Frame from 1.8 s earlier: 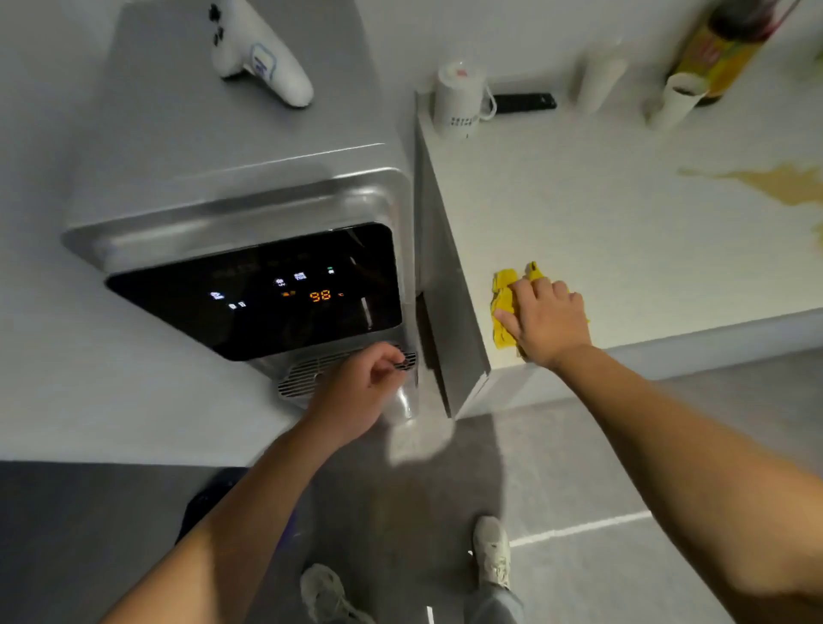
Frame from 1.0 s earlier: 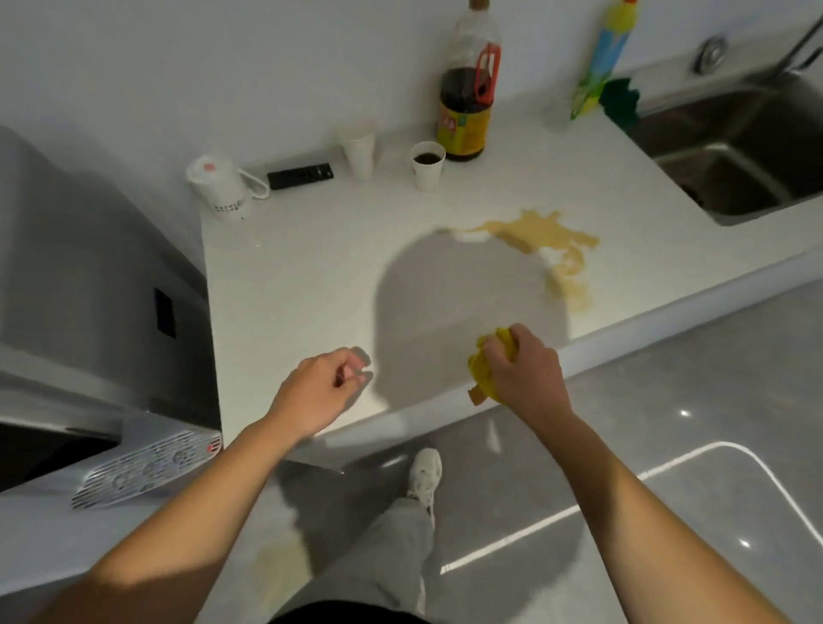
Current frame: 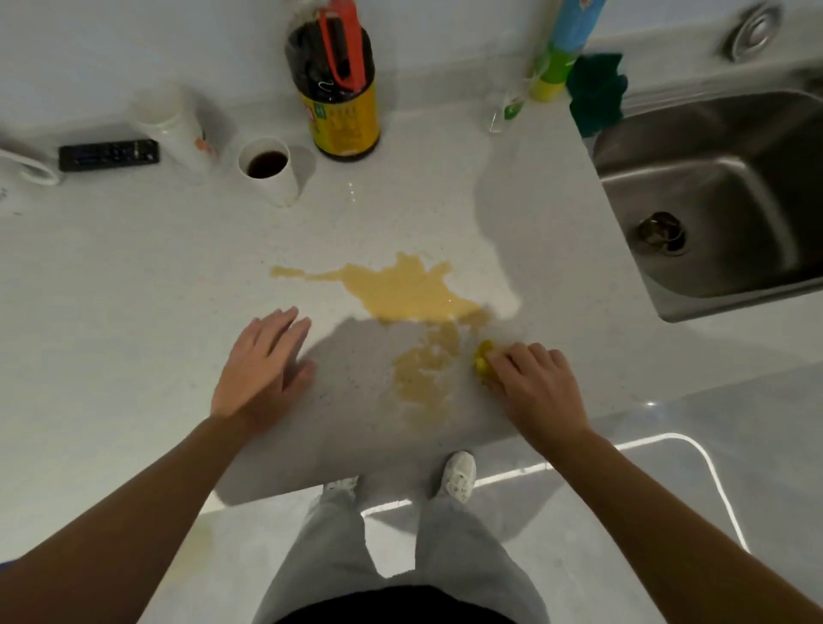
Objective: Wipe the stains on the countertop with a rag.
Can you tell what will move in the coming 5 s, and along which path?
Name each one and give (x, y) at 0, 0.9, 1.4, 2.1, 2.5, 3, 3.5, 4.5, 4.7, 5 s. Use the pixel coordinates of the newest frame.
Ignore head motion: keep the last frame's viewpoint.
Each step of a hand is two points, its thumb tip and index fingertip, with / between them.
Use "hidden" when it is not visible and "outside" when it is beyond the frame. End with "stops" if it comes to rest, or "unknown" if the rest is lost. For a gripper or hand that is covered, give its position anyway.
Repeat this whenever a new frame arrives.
yellow cleaning rag: (486, 363) (501, 367) (442, 262) (439, 373) (402, 243) (371, 288) (367, 257) (301, 265) (285, 264) (324, 377)
left hand: (307, 360)/(300, 325) (302, 361)/(301, 325) (308, 361)/(301, 320) (305, 353)/(290, 319) (302, 358)/(274, 313) (290, 352)/(272, 316) (188, 360)/(160, 315) stops
right hand: (496, 371)/(502, 361) (470, 396)/(496, 345) (430, 302)/(430, 257) (393, 383)/(441, 344) (366, 274)/(390, 230) (357, 330)/(357, 281) (334, 283)/(359, 236) (274, 297)/(291, 248) (271, 308)/(273, 258) (305, 423)/(312, 362)

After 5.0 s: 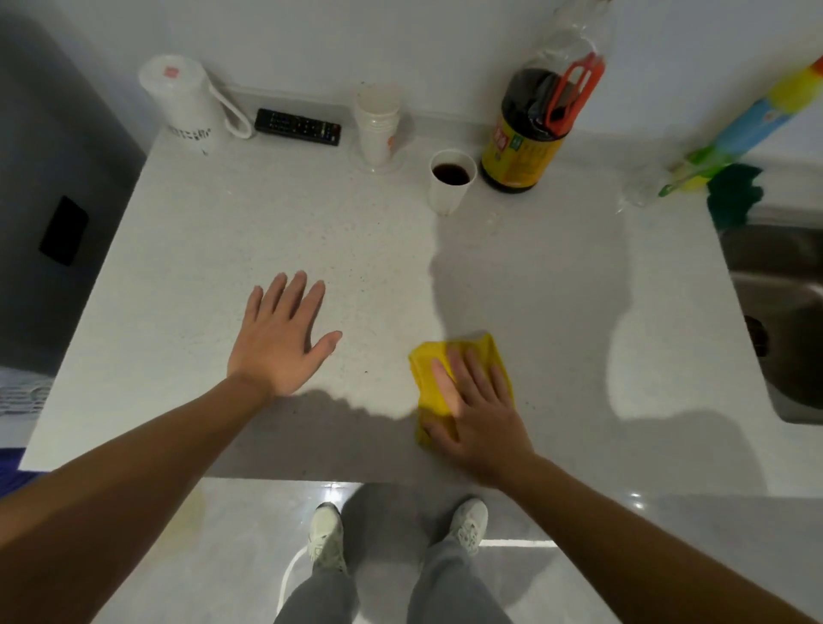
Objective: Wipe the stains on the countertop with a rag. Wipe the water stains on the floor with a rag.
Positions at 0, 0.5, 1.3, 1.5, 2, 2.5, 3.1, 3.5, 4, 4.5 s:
yellow cleaning rag: (455, 381) (489, 267) (597, 300) (510, 241) (411, 259) (405, 415) (303, 250) (237, 425) outside outside
left hand: (334, 328)/(315, 281) (334, 328)/(315, 282) (334, 328)/(317, 281) (333, 328)/(316, 281) (289, 341)/(278, 306) (236, 391)/(232, 350) (177, 372)/(169, 331) (102, 425)/(107, 420) outside outside
right hand: (430, 420)/(443, 364) (453, 285)/(478, 247) (557, 308)/(588, 276) (473, 257)/(496, 221) (376, 287)/(396, 247) (378, 461)/(397, 396) (261, 273)/(295, 229) (235, 440)/(264, 411) outside outside

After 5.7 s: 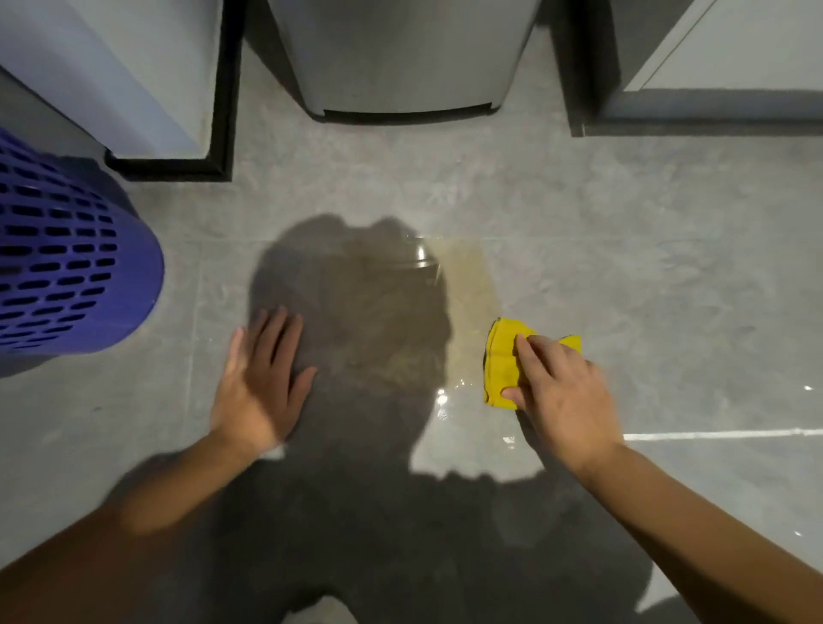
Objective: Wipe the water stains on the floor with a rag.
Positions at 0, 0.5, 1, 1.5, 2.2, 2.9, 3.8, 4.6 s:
yellow cleaning rag: (517, 362) (466, 283) (401, 384) (390, 347) (385, 241) (362, 274) (412, 420) (499, 409)
left hand: (309, 366)/(290, 320) (307, 366)/(291, 316) (308, 363)/(292, 318) (381, 370)/(378, 380) (407, 280)/(391, 221) (411, 320)/(367, 255) (463, 477)/(416, 419) (466, 465)/(512, 409)
right hand: (507, 390)/(530, 348) (448, 323)/(458, 255) (351, 409)/(408, 366) (495, 369)/(537, 321) (499, 413)/(563, 324) (591, 465)/(672, 369) (593, 468)/(674, 370) (598, 466)/(679, 371)

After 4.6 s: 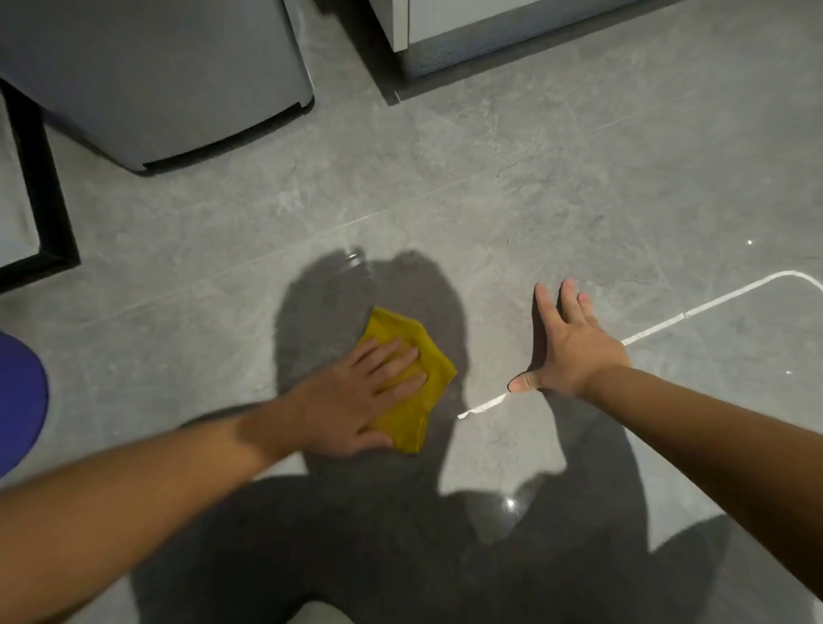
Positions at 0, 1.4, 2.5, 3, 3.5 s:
yellow cleaning rag: (406, 373) (512, 442) hidden hidden hidden
left hand: (394, 434)/(418, 369) (494, 465)/(502, 448) unknown
right hand: (505, 387)/(544, 278) (597, 413)/(614, 385) unknown

